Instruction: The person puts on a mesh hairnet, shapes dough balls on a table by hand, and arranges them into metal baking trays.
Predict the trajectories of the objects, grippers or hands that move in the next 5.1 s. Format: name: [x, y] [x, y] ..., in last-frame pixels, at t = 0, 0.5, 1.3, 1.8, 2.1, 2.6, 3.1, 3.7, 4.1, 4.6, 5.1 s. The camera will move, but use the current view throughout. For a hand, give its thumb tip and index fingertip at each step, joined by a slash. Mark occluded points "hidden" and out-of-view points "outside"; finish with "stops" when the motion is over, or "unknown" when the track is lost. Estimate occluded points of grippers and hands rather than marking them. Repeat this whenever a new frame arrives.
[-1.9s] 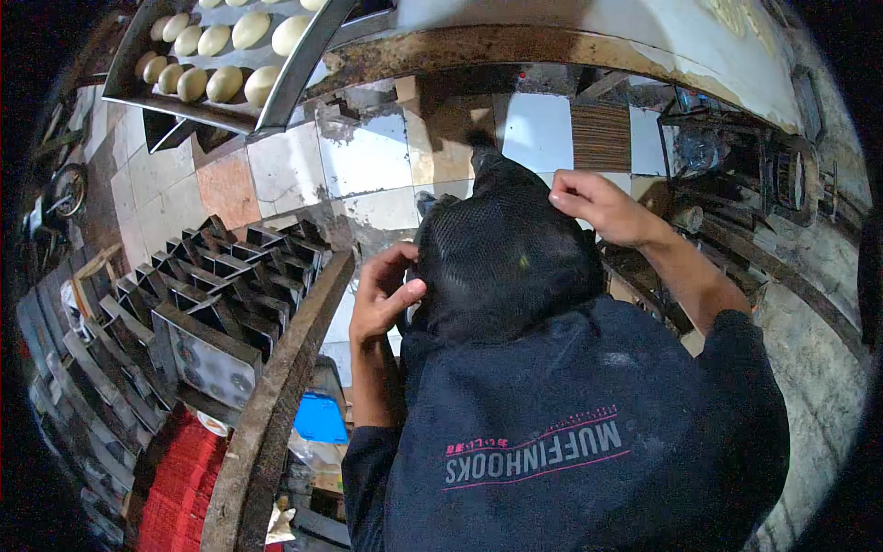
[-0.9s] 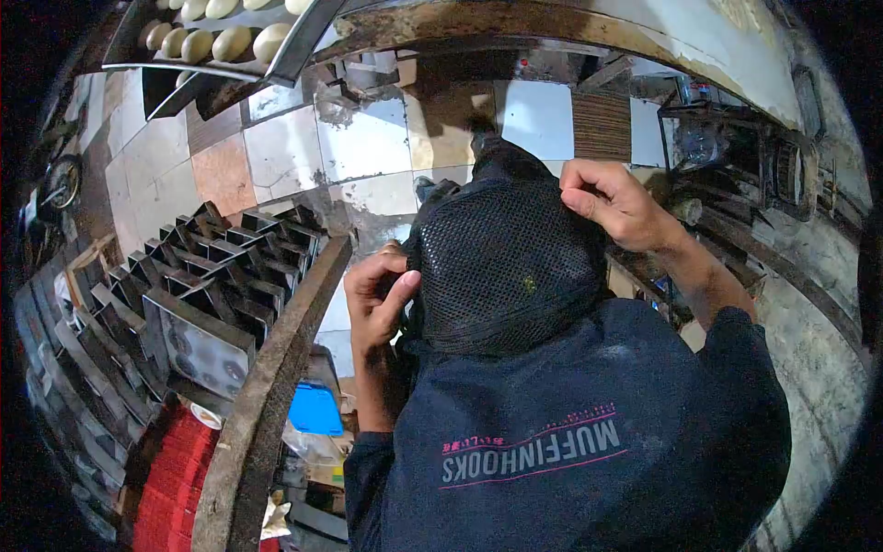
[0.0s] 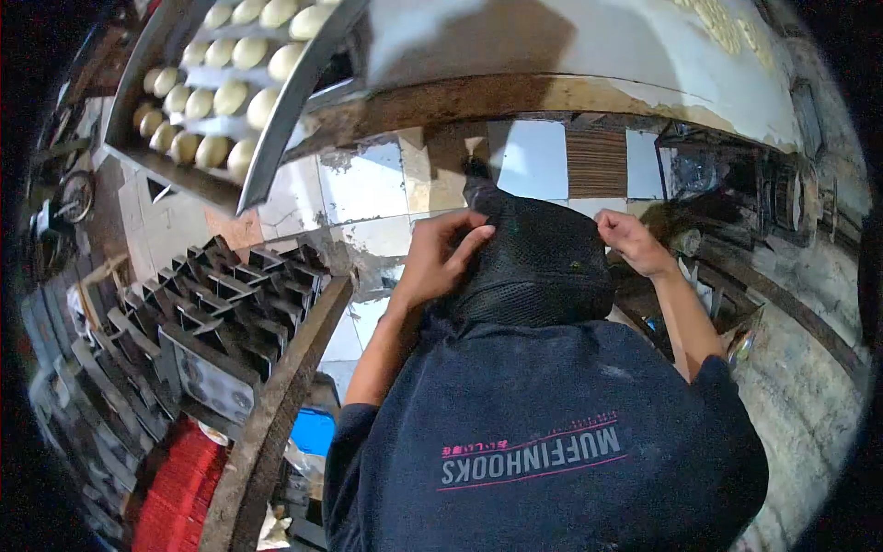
left hand: [488, 231]/[482, 231] [585, 185]/[577, 185] [587, 169]/[586, 168] [516, 247]/[510, 232] [412, 303]/[406, 294] [433, 387]/[430, 379] [426, 358]/[421, 340] [497, 264]/[489, 256] [604, 5]/outside outside outside
right hand: [599, 230]/[607, 241] [648, 234]/[634, 223] [665, 204]/[667, 219] [642, 196]/[636, 202] [555, 200]/[540, 204] [539, 277]/[539, 272] [598, 310]/[585, 296] [631, 299]/[631, 290] [648, 40]/[649, 47] [631, 11]/[634, 10] outside

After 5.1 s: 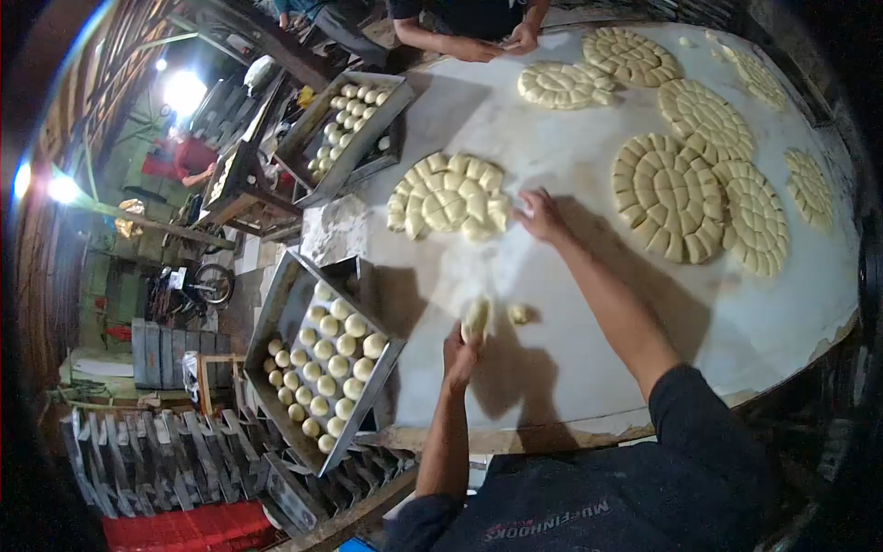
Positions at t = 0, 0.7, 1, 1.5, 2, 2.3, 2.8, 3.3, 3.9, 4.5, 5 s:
dough ball: [473, 331] [447, 400] hidden hidden hidden hidden [408, 425] [272, 336] hidden hidden hidden
dough ball: [479, 310] [614, 381] hidden hidden hidden hidden [626, 345] [251, 354] hidden hidden hidden
left hand: [478, 331]/[475, 320] [461, 402]/[451, 391] [456, 386]/[439, 376] [463, 361]/[455, 347] [459, 343]/[447, 335] [460, 370]/[451, 356] [402, 435]/[402, 413] [271, 338]/[262, 321] [357, 290]/[361, 272] [476, 187]/[479, 186] [485, 288]/[487, 292]
right hand: [509, 216]/[519, 196] [619, 370]/[620, 372] [615, 364]/[624, 361] [601, 340]/[606, 330] [587, 310]/[591, 305] [604, 321]/[607, 315] [617, 332]/[616, 332] [258, 359]/[252, 349] [459, 304]/[463, 305] [650, 360]/[654, 362] [640, 371]/[644, 374]

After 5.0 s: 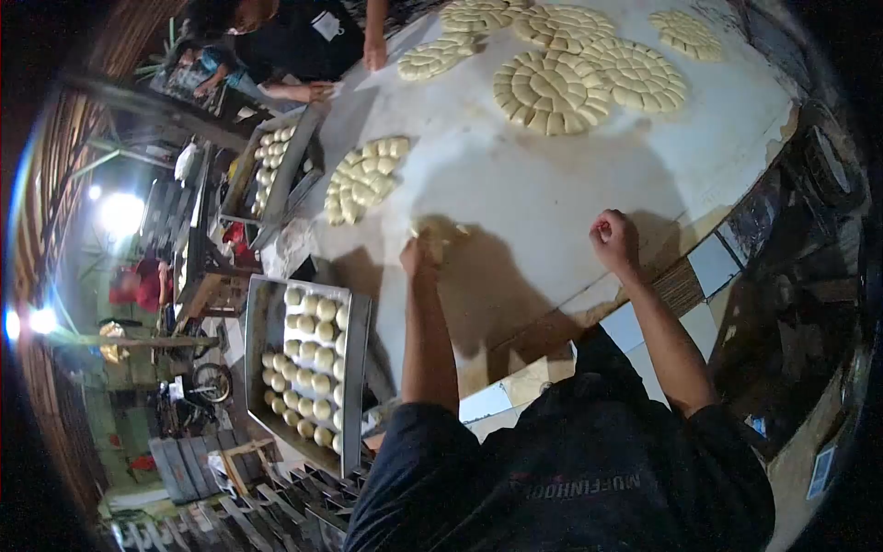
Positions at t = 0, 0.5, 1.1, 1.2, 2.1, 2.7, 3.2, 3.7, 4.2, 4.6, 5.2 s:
dough ball: [419, 232] [485, 363] hidden hidden hidden [275, 358] hidden hidden hidden hidden hidden
dough ball: [440, 230] [509, 329] hidden hidden [522, 210] [263, 319] [263, 311] hidden hidden hidden hidden
dough ball: hidden hidden hidden hidden hidden hidden hidden [334, 203] [379, 271] [457, 319] hidden
dough ball: hidden hidden hidden hidden hidden hidden hidden hidden [396, 266] [522, 286] hidden
left hand: [423, 228]/[428, 233] [471, 380]/[460, 356] [498, 297]/[488, 290] [503, 319]/[494, 310] [457, 298]/[460, 291] [267, 343]/[256, 330] [261, 301]/[249, 281] [334, 199]/[324, 209] [383, 268]/[390, 265] [467, 320]/[445, 312] [497, 288]/[487, 285]
right hand: [593, 225]/[598, 227] [508, 337]/[516, 312] [536, 263]/[536, 255] [549, 287]/[547, 279] [514, 212]/[516, 206] [268, 316]/[261, 302] [292, 269]/[293, 265] [554, 218]/[564, 219] [533, 198]/[539, 198] [523, 287]/[537, 263] [549, 253]/[548, 245]

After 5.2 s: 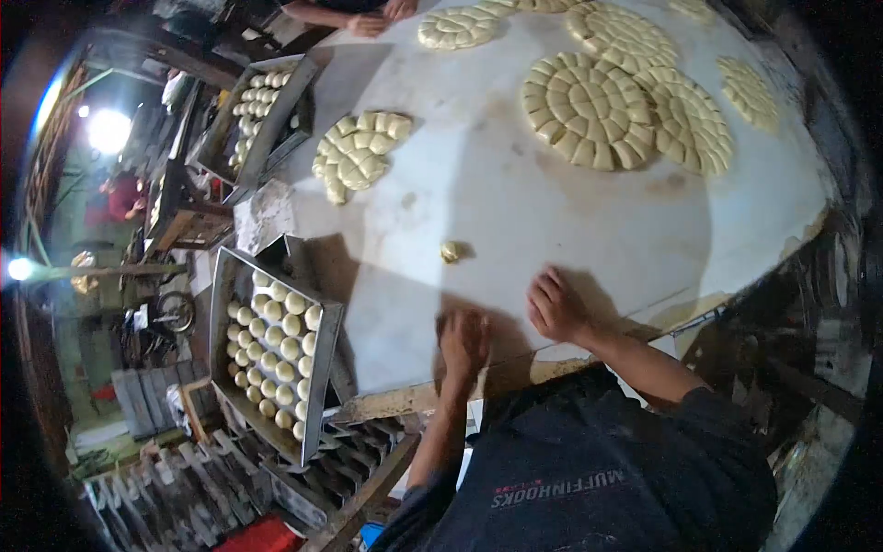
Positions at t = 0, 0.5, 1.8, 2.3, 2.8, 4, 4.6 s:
dough ball: hidden hidden hidden hidden [352, 188] [527, 269] hidden
left hand: [476, 323]/[466, 315] [447, 313]/[439, 303] [218, 311]/[202, 295] [336, 177]/[337, 191] [353, 178]/[349, 172] [433, 308]/[411, 292] [435, 301]/[429, 291]
right hand: [538, 300]/[539, 293] [549, 269]/[549, 261] [238, 312]/[230, 303] [508, 256]/[516, 256] [551, 239]/[557, 237] [517, 274]/[529, 264] [526, 258]/[527, 252]

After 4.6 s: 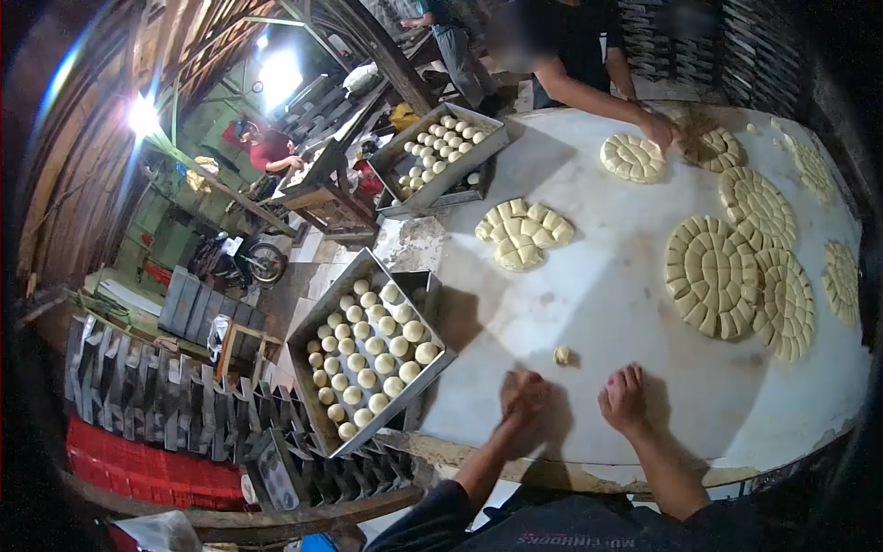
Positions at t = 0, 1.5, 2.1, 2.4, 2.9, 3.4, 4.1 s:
metal baking tray of dough balls: [367, 353] [367, 353] [345, 365] [349, 365] [381, 352] [356, 360] [415, 359]
metal baking tray with dark round marks: [276, 473] [276, 473] [276, 473] [276, 473] [271, 474] [240, 445] [330, 370]
left hand: [531, 388]/[530, 378] [305, 295]/[295, 276] [393, 497]/[398, 497] [320, 488]/[335, 492] [294, 494]/[305, 497] [264, 497]/[270, 488] [337, 449]/[345, 442]
right hand: [620, 385]/[623, 380] [373, 295]/[370, 286] [391, 381]/[394, 369] [393, 392]/[400, 375] [412, 381]/[428, 370] [392, 388]/[402, 377] [606, 427]/[610, 422]

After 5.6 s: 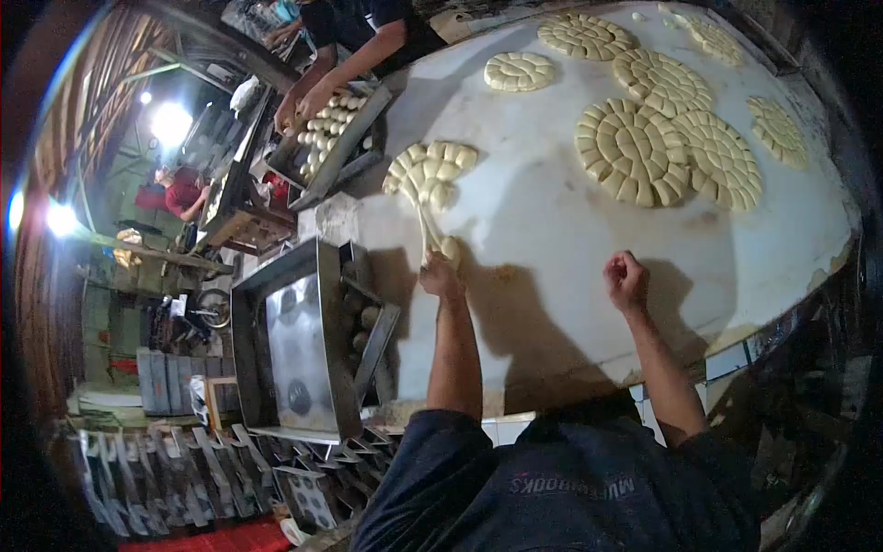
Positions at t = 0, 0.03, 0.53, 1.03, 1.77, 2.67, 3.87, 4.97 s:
dough ball: [432, 257] [432, 264] [484, 344] hidden hidden [322, 424] hidden [331, 421]
dough ball: [450, 250] [451, 258] [537, 336] hidden hidden [479, 337] hidden [327, 397]
elongated piece of dough: hidden hidden hidden hidden hidden hidden [435, 189] [466, 380]
left hand: [432, 248]/[434, 261] [435, 257]/[438, 271] [487, 351]/[484, 341] [476, 319]/[452, 301] [504, 317]/[498, 307] [330, 433]/[295, 409] [430, 168]/[430, 177] [456, 393]/[433, 383]
right hand: [607, 264]/[612, 266] [606, 264]/[610, 266] [524, 348]/[542, 334] [613, 314]/[620, 307] [566, 285]/[567, 280] [463, 331]/[462, 330] [600, 279]/[604, 277] [491, 378]/[505, 354]

